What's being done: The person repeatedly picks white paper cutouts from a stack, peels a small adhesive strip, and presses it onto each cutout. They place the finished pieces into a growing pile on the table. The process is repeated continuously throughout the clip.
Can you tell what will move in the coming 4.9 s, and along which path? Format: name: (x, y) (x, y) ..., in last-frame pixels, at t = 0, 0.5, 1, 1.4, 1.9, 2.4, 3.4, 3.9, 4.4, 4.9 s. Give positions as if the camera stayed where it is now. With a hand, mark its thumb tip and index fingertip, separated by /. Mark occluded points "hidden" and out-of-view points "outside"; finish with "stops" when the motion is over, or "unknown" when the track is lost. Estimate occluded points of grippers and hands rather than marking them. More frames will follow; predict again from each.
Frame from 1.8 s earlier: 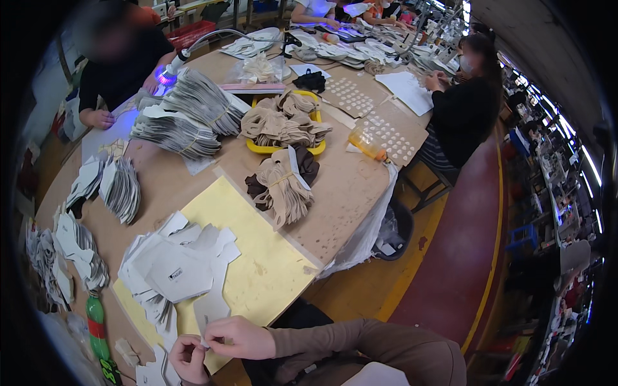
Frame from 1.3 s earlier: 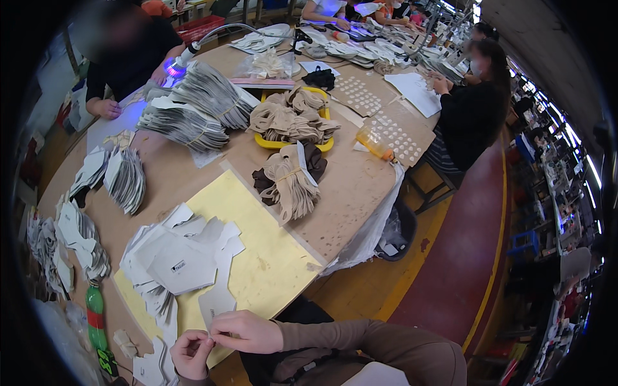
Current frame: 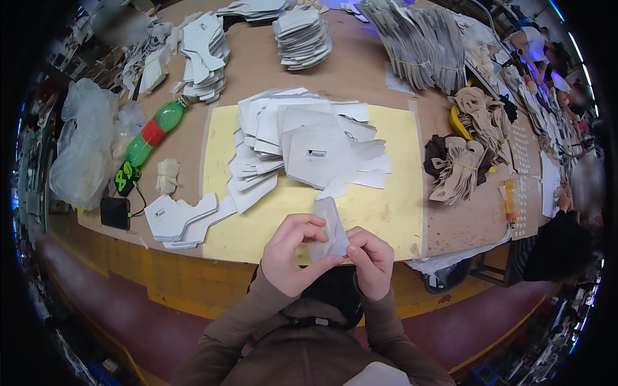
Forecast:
white fabric cutout with a small window: (329, 232) (338, 236) (339, 250) (359, 250) (345, 241) (331, 239) (325, 231) (326, 231) (319, 225) (326, 240)
small white FAGUO label: hidden (343, 239) (348, 252) (367, 256) (355, 243) (347, 242) (332, 239) (334, 238) (327, 235) (320, 235)
left hand: (332, 262)/(322, 240) (302, 229)/(294, 233) (300, 239)/(290, 239) (346, 266)/(330, 246) (312, 234)/(299, 235) (291, 220)/(279, 208) (320, 265)/(331, 254) (322, 262)/(324, 256) (315, 260)/(320, 251) (310, 246)/(299, 213)
right hand: (348, 246)/(342, 252) (376, 244)/(372, 256) (373, 254)/(360, 239) (363, 268)/(355, 256) (372, 255)/(356, 242) (370, 256)/(357, 248) (335, 268)/(337, 264) (331, 270)/(333, 267) (328, 268)/(330, 266) (336, 267)/(334, 267)

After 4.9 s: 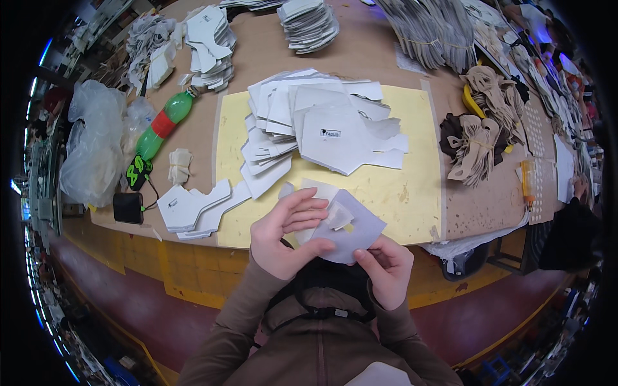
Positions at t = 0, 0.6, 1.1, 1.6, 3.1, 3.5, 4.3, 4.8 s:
white fabric cutout with a small window: (343, 222) (345, 259) (450, 273) (383, 243) (333, 220) stops
small white FAGUO label: (337, 216) (342, 233) (328, 203) (327, 208) stops
left hand: (327, 228)/(314, 194) (336, 235)/(336, 228) (330, 200)/(320, 194) (325, 235)/(332, 209) (305, 214)/(303, 208) stops
right hand: (354, 251)/(352, 250) (360, 254)/(366, 247) (470, 267)/(473, 250) (395, 226)/(392, 217) (354, 217)/(356, 201) (350, 216)/(352, 210) stops

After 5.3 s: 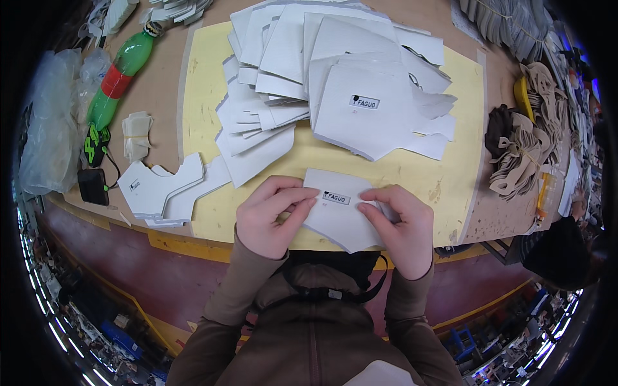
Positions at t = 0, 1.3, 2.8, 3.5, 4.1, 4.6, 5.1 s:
left hand: (309, 203)/(311, 189) (319, 203)/(302, 180) (321, 201)/(305, 179) (321, 200)/(307, 180) (322, 200)/(309, 181) (317, 202)/(306, 180) (317, 198)/(306, 176)
right hand: (364, 206)/(367, 197) (359, 212)/(365, 198) (357, 213)/(363, 200) (358, 214)/(362, 199) (357, 224)/(346, 212) stops

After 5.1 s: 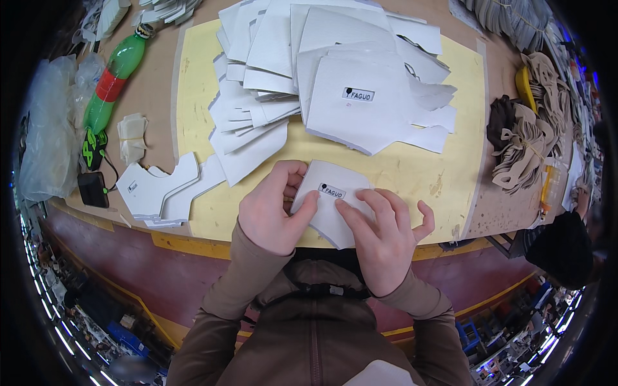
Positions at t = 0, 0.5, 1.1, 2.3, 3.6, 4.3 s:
white fabric cutout with a small window: (332, 203) (333, 202) (331, 200) (333, 198) (355, 244) (355, 242)
small white FAGUO label: (332, 191) (332, 191) (331, 190) (333, 189) (353, 231) (354, 228)
left hand: (315, 194)/(303, 172) (315, 194)/(303, 170) (309, 194)/(306, 183) (322, 215)/(328, 174) (348, 249)/(347, 211) (342, 244)/(339, 209)
right hand: (357, 220)/(345, 204) (356, 219)/(346, 206) (354, 219)/(346, 203) (347, 211)/(356, 178) (366, 247)/(364, 227) (370, 239)/(366, 225)

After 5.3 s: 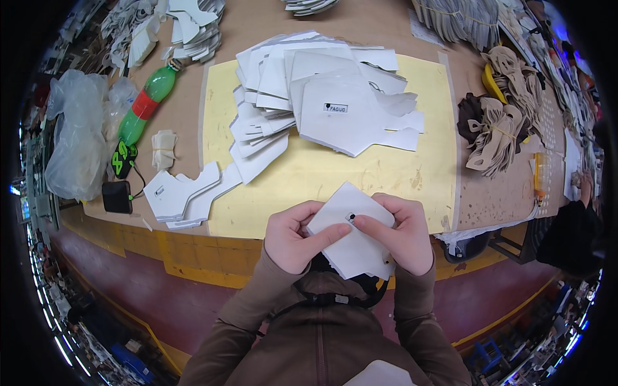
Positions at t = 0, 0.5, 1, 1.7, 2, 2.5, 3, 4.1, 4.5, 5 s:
white fabric cutout with a small window: (351, 233) (354, 233) (353, 234) (352, 231) (354, 232) (350, 226) (344, 223) (337, 208) (338, 210) (319, 207)
small white FAGUO label: (352, 219) (355, 219) (355, 219) (362, 226) (364, 229) (356, 217) (343, 212) (334, 202) (335, 201) (324, 197)
left hand: (343, 230)/(339, 212) (343, 226)/(331, 230) (342, 227)/(324, 235) (344, 219)/(335, 222) (345, 221)/(330, 229) (339, 217)/(321, 223) (328, 212)/(295, 193) (316, 232)/(325, 208) (318, 226)/(312, 195) (281, 194)/(266, 170)
right hand: (356, 222)/(355, 216) (355, 220)/(351, 211) (354, 220)/(350, 209) (355, 218)/(349, 209) (355, 218)/(347, 207) (355, 219)/(350, 206) (353, 226)/(350, 211) (348, 236)/(342, 209) (365, 229)/(362, 204) (344, 219)/(356, 191)

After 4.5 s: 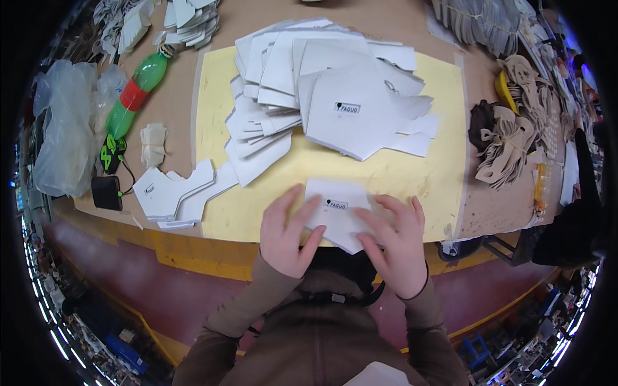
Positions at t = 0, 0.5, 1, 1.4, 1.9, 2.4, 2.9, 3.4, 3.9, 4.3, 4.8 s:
white fabric cutout with a small window: (340, 213) (320, 208) (312, 197) (363, 218) (341, 179) (345, 186) (350, 187) (348, 184) (345, 186) stops
small white FAGUO label: (337, 204) (327, 200) (314, 197) (378, 209) (347, 171) (347, 182) (351, 184) (352, 180) (348, 181) stops
left hand: (318, 229)/(314, 197) (279, 192)/(263, 167) (320, 214)/(324, 167) (293, 208)/(297, 169) (291, 190)/(287, 174) (284, 201)/(289, 195) (294, 212)/(299, 208) (299, 206)/(303, 201) (303, 217)/(309, 210) (294, 208)/(298, 199) (286, 205)/(293, 197)
right hand: (368, 234)/(366, 209) (346, 223)/(360, 195) (339, 228)/(333, 209) (413, 224)/(395, 180) (338, 217)/(338, 196) (317, 226)/(324, 203) (318, 223)/(332, 189) (327, 209)/(335, 179) (333, 209)/(331, 192) (332, 208)/(330, 187) (329, 206)/(325, 189)

